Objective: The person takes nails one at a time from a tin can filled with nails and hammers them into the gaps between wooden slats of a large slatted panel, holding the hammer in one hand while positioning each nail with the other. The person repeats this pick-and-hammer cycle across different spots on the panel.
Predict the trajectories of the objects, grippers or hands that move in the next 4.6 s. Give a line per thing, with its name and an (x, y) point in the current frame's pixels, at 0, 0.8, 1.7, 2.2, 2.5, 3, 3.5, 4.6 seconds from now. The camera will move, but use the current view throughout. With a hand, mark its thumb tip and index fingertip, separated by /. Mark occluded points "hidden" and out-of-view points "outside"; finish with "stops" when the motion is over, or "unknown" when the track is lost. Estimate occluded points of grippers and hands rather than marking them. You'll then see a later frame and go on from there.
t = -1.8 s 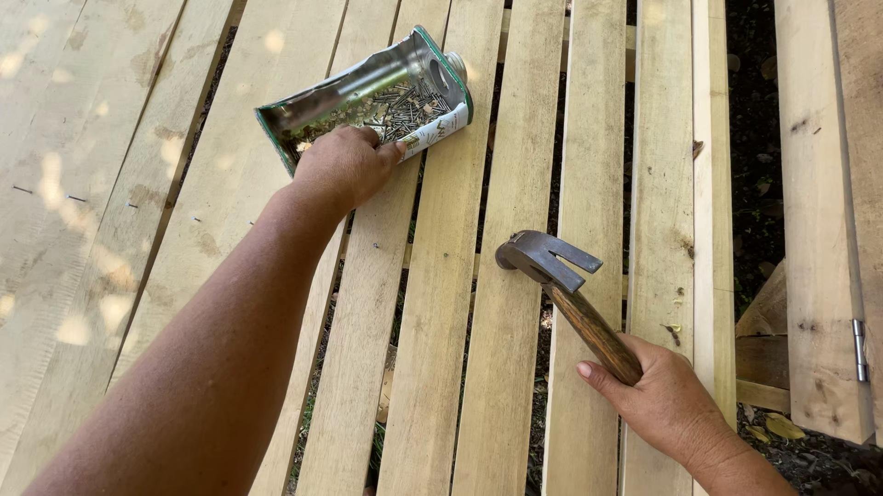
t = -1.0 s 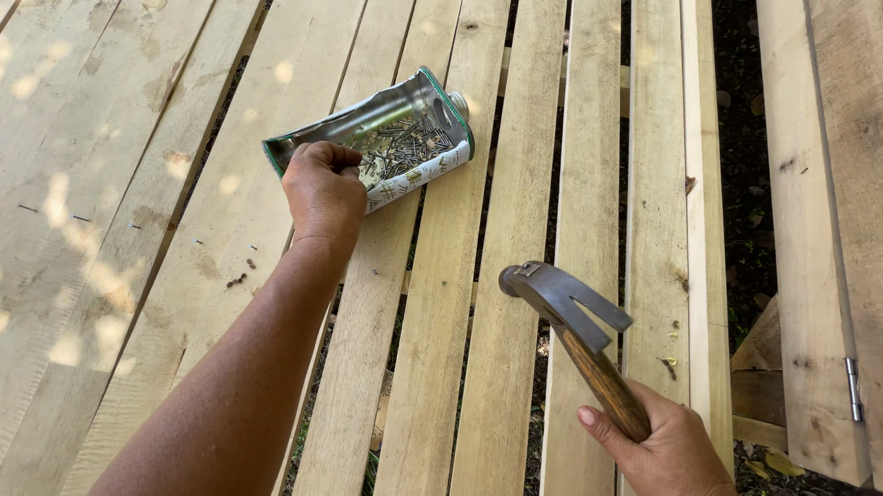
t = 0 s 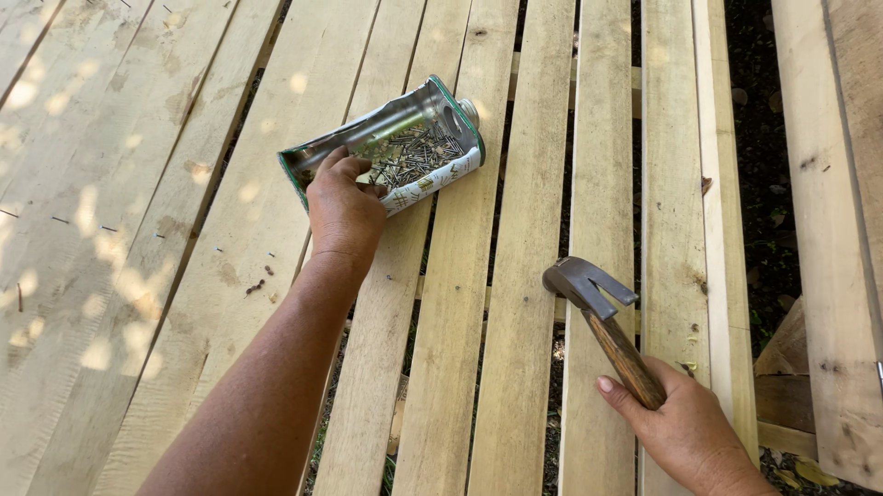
claw hammer with wooden handle: (604, 328) (609, 325) (662, 323) (660, 326) (661, 331) (653, 341) (650, 353) (646, 366)
left hand: (375, 186)/(371, 163) (460, 211)/(468, 211) (578, 298)/(599, 278) (585, 296)/(595, 295) (581, 308)/(590, 303) (582, 320)/(589, 309) (589, 310)/(593, 309) (580, 321)/(588, 302)
right hand: (597, 378)/(622, 389) (607, 381)/(633, 403) (635, 370)/(658, 415) (637, 376)/(666, 423) (645, 390)/(664, 426) (634, 422)/(667, 438) (634, 430)/(657, 439) (634, 435)/(654, 423)

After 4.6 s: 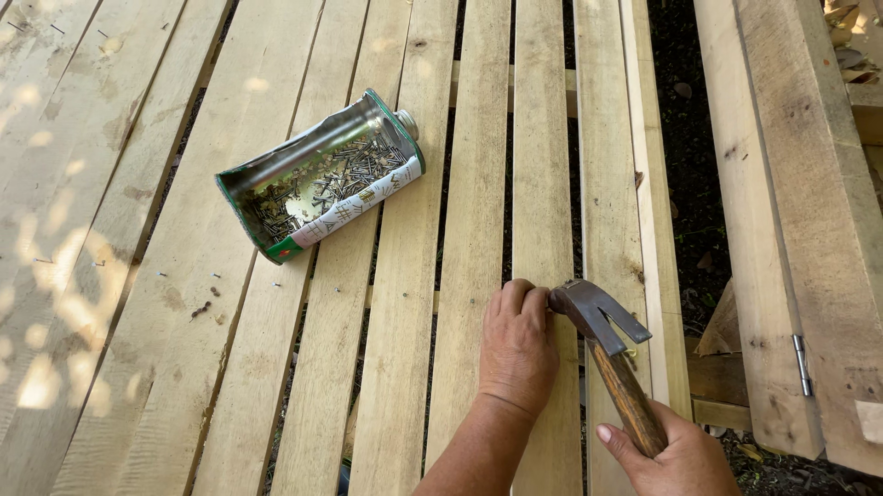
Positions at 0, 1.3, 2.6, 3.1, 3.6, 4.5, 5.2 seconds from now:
claw hammer with wooden handle: (607, 355) (611, 345) (675, 367) (649, 367) (602, 354) stops
left hand: (538, 317)/(544, 298) (529, 353)/(539, 334) (530, 348)/(539, 338) (534, 350)/(541, 338) (388, 191)/(363, 157) (370, 198)/(358, 189) (350, 190)/(334, 199)
right hand: (598, 423)/(618, 410) (587, 418)/(610, 433) (607, 409)/(620, 431) (595, 423)/(621, 445) (580, 417)/(600, 440) (577, 424)/(591, 449) (581, 424)/(598, 445)

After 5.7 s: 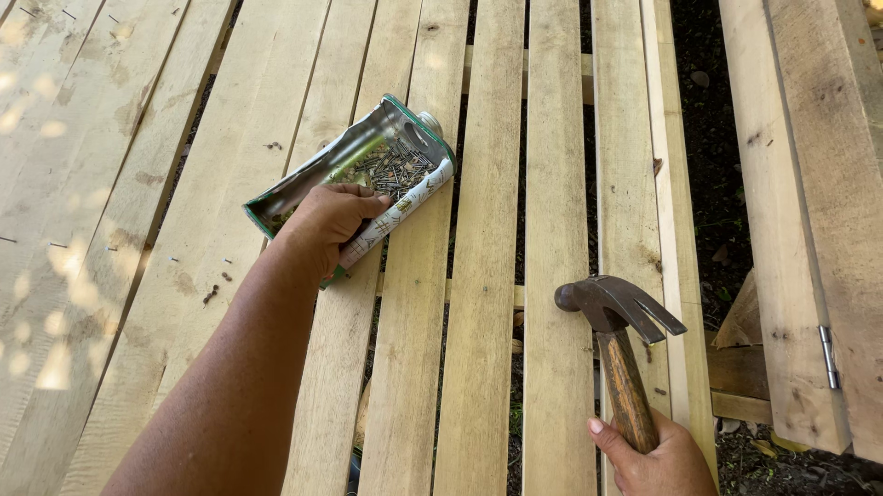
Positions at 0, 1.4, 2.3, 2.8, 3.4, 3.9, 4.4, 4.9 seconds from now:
claw hammer with wooden handle: (617, 350) (621, 350) (618, 348) (708, 321) (692, 321) (682, 324) (666, 328) (667, 336)
small metal nail: hidden hidden (490, 257) (561, 313) (576, 318) (604, 305) (611, 293) (620, 301)
left hand: (387, 201)/(381, 203) (345, 188)/(358, 178) (489, 264)/(488, 241) (556, 322)/(571, 306) (574, 323)/(577, 316) (602, 313)/(609, 308) (609, 297)/(612, 296) (613, 304)/(617, 301)
right hand: (593, 418)/(612, 441) (591, 415)/(612, 443) (593, 420)/(610, 443) (665, 385)/(677, 415) (654, 391)/(674, 427) (642, 389)/(659, 413) (640, 397)/(657, 415) (649, 412)/(663, 422)

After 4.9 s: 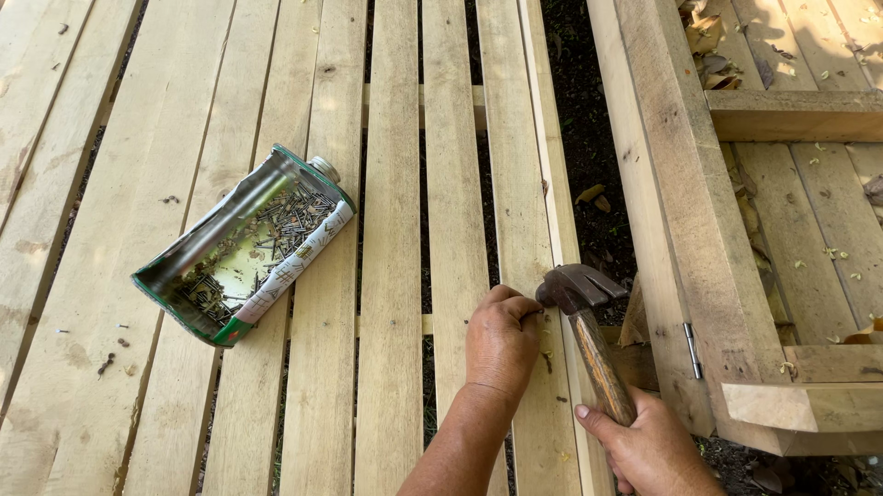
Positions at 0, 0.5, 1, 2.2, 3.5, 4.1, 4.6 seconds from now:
claw hammer with wooden handle: (589, 335) (589, 335) (605, 353) (630, 358) (608, 356) (616, 348) (588, 335)
left hand: (533, 313)/(537, 309) (533, 317)/(536, 312) (536, 318)/(539, 316) (525, 358)/(532, 353) (527, 350)/(534, 348) (526, 352)/(534, 352) (528, 357)/(537, 352)
right hand: (579, 409)/(594, 417) (578, 407)/(596, 409) (589, 427)/(609, 418) (601, 435)/(619, 435) (591, 429)/(613, 426) (607, 419)/(628, 435) (569, 408)/(602, 426)

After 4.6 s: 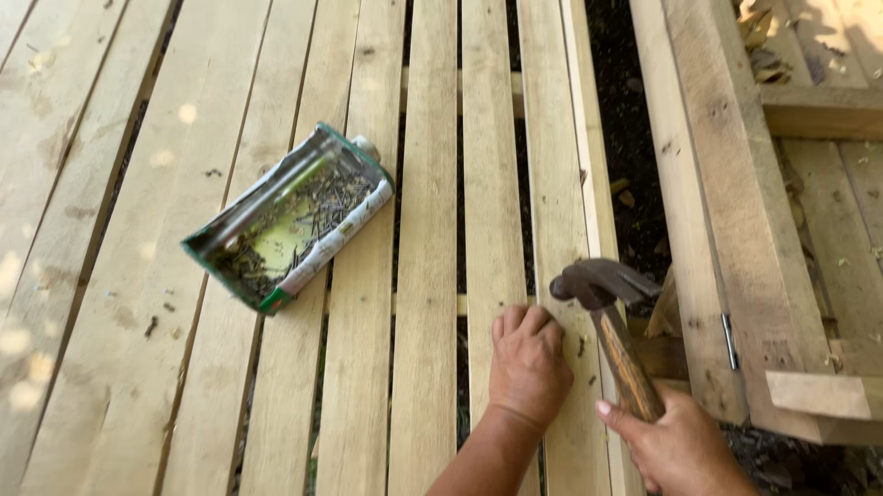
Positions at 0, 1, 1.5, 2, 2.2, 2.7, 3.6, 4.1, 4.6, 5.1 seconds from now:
claw hammer with wooden handle: (613, 328) (518, 244) (512, 232) (513, 183) (518, 164) (563, 167) (609, 151) (607, 164) (601, 166) (595, 134)
cut-open tin can of nails: (290, 218) (318, 245) (314, 245) (272, 180) (286, 146) (274, 136) stops
small metal nail: hidden hidden hidden hidden hidden hidden (460, 82) (539, 119) (543, 120) (546, 121)
left hand: (552, 346)/(561, 342) (345, 260)/(381, 229) (370, 256)/(375, 250) (330, 160)/(332, 157) (331, 129)/(335, 126) (323, 167)/(332, 159) (463, 89)/(466, 86) (540, 121)/(541, 120) (542, 125)/(543, 127) (544, 128)/(547, 125)
right hand: (591, 398)/(623, 417) (491, 313)/(515, 342) (495, 295)/(515, 313) (490, 240)/(503, 266) (493, 224)/(511, 251) (533, 223)/(542, 246) (574, 206)/(587, 235) (576, 211)/(584, 222) (567, 212)/(576, 225) (559, 188)/(574, 210)

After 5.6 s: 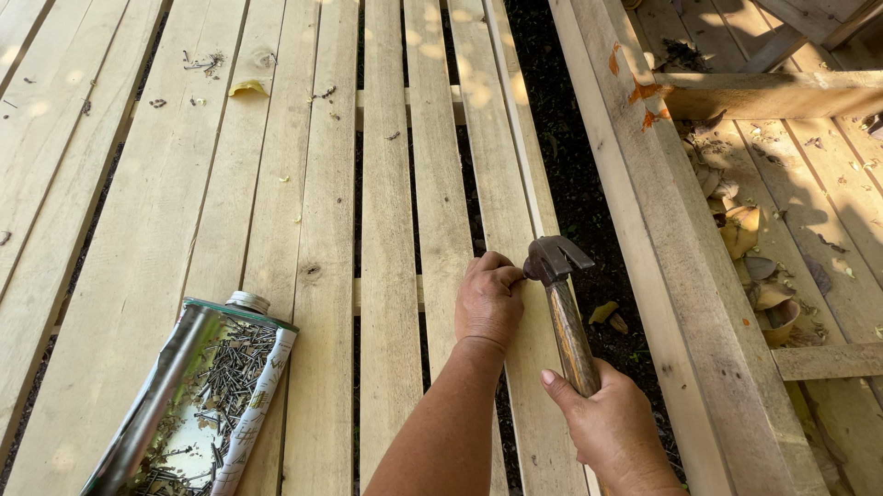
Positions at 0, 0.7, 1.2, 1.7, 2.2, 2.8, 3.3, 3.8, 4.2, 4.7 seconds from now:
claw hammer with wooden handle: (563, 304) (582, 288) (567, 286) (570, 303) (562, 351) (564, 330) (547, 334) (550, 345) (590, 328) (577, 300)
left hand: (519, 282)/(527, 275) (509, 327)/(516, 316) (505, 332)/(517, 317) (509, 331)/(520, 316) (507, 326)/(516, 312) (495, 330)/(507, 309) (496, 325)/(509, 300) (495, 332)/(507, 302) (500, 341)/(510, 303) (506, 346)/(508, 304)
right hand: (544, 378)/(563, 401) (556, 361)/(579, 384) (549, 360)/(567, 380) (539, 368)/(553, 384) (534, 417)/(547, 428) (532, 385)/(543, 401) (529, 402)/(543, 414) (541, 431)/(567, 418) (564, 405)/(577, 415) (564, 383)/(583, 393)

